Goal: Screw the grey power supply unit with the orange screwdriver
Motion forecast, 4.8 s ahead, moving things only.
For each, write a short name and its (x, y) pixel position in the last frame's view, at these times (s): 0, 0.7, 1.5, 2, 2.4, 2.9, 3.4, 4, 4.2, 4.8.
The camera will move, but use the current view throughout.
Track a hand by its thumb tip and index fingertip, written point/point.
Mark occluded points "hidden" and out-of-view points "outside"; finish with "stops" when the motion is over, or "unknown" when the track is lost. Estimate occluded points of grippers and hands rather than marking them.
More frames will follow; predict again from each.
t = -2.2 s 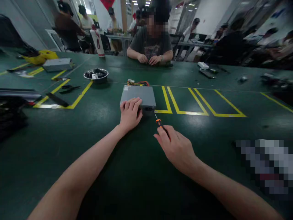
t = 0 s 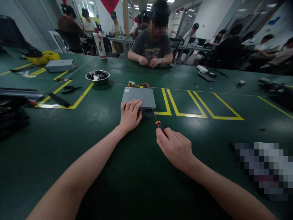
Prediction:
orange and black screwdriver: (159, 126) (158, 126) (158, 123) (158, 123) (157, 123) (150, 125) (150, 124) (150, 125) (148, 124) (147, 129)
right hand: (160, 137)/(157, 131) (157, 138)/(156, 132) (160, 134)/(157, 126) (157, 133)/(156, 126) (157, 138)/(154, 129) (153, 139)/(149, 131) (153, 138)/(148, 130) (154, 140)/(148, 131) (153, 141)/(145, 131) (145, 147)/(139, 143)

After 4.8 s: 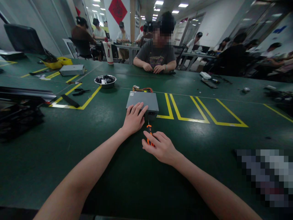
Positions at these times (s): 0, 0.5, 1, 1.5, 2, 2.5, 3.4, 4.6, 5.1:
orange and black screwdriver: (150, 130) (148, 125) (152, 126) stops
left hand: (143, 117)/(148, 107) (143, 117)/(148, 107) (143, 117)/(148, 107) (144, 117)/(148, 107) (143, 117)/(148, 107) (144, 117)/(148, 107) (143, 117)/(146, 112) (143, 117)/(145, 112) (142, 115)/(148, 108)
right hand: (148, 148)/(143, 143) (145, 141)/(143, 133) (156, 138)/(151, 130) (155, 138)/(149, 131) (151, 138)/(154, 130) (155, 140)/(151, 132) (156, 138)/(153, 129) (155, 138)/(149, 131) (154, 137)/(150, 130)

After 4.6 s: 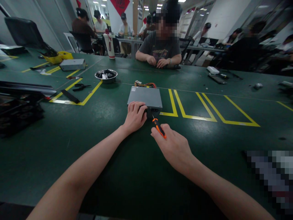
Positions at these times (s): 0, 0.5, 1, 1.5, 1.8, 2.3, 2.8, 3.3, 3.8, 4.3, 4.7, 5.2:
right hand: (158, 137)/(152, 130) (156, 136)/(153, 128) (154, 138)/(156, 128) (159, 137)/(154, 130) (151, 139)/(152, 131) (155, 136)/(153, 130) (153, 135)/(156, 130) (155, 138)/(148, 132) (154, 137)/(153, 130) (155, 138)/(150, 131) (158, 144)/(150, 137) (157, 143)/(151, 137)

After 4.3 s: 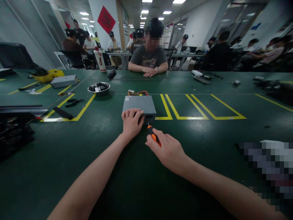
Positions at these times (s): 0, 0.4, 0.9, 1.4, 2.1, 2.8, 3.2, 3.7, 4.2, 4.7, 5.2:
orange and black screwdriver: (151, 131) (152, 133) (151, 133) (152, 130) (165, 130) (160, 131) (164, 129) (162, 130) stops
right hand: (152, 143)/(147, 137) (156, 149)/(148, 142) (155, 147)/(149, 143) (155, 143)/(151, 137) (167, 138)/(166, 135) (163, 143)/(157, 141) (166, 140)/(162, 135) (164, 140)/(161, 135) (162, 141)/(159, 136) stops

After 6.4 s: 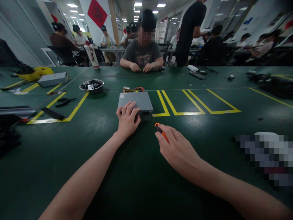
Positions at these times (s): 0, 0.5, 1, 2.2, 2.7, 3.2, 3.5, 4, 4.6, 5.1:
orange and black screwdriver: (158, 128) (159, 127) (158, 127) (159, 128) (159, 126) (151, 128) (152, 127) (153, 126) (151, 128) (151, 129)
left hand: (138, 115)/(140, 111) (139, 116)/(140, 107) (139, 115)/(140, 107) (139, 114)/(140, 108) (139, 114)/(139, 108) (139, 114)/(139, 108) (139, 115)/(139, 108) (139, 114)/(139, 108) (140, 115)/(140, 108) (135, 114)/(136, 117)
right hand: (162, 142)/(156, 133) (164, 140)/(157, 132) (158, 140)/(157, 132) (162, 140)/(157, 131) (160, 138)/(158, 130) (156, 143)/(152, 135) (157, 140)/(153, 133) (157, 139)/(152, 131) (153, 142)/(149, 135) (154, 142)/(149, 135)

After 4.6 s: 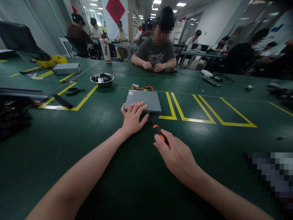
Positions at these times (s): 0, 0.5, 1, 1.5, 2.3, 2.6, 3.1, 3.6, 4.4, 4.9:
orange and black screwdriver: (158, 131) (157, 131) (159, 129) (159, 131) (157, 131) (157, 131) (157, 130) (154, 132) (157, 135) (155, 136)
left hand: (147, 115)/(148, 107) (142, 113)/(143, 117) (142, 114)/(146, 108) (145, 115)/(147, 108) stops
right hand: (159, 146)/(155, 138) (159, 145)/(155, 137) (161, 143)/(159, 136) (163, 145)/(157, 135) (160, 144)/(156, 136) (157, 145)/(152, 138) (157, 145)/(157, 136) (154, 148)/(152, 138) (159, 136)/(155, 139) (157, 136)/(153, 139)

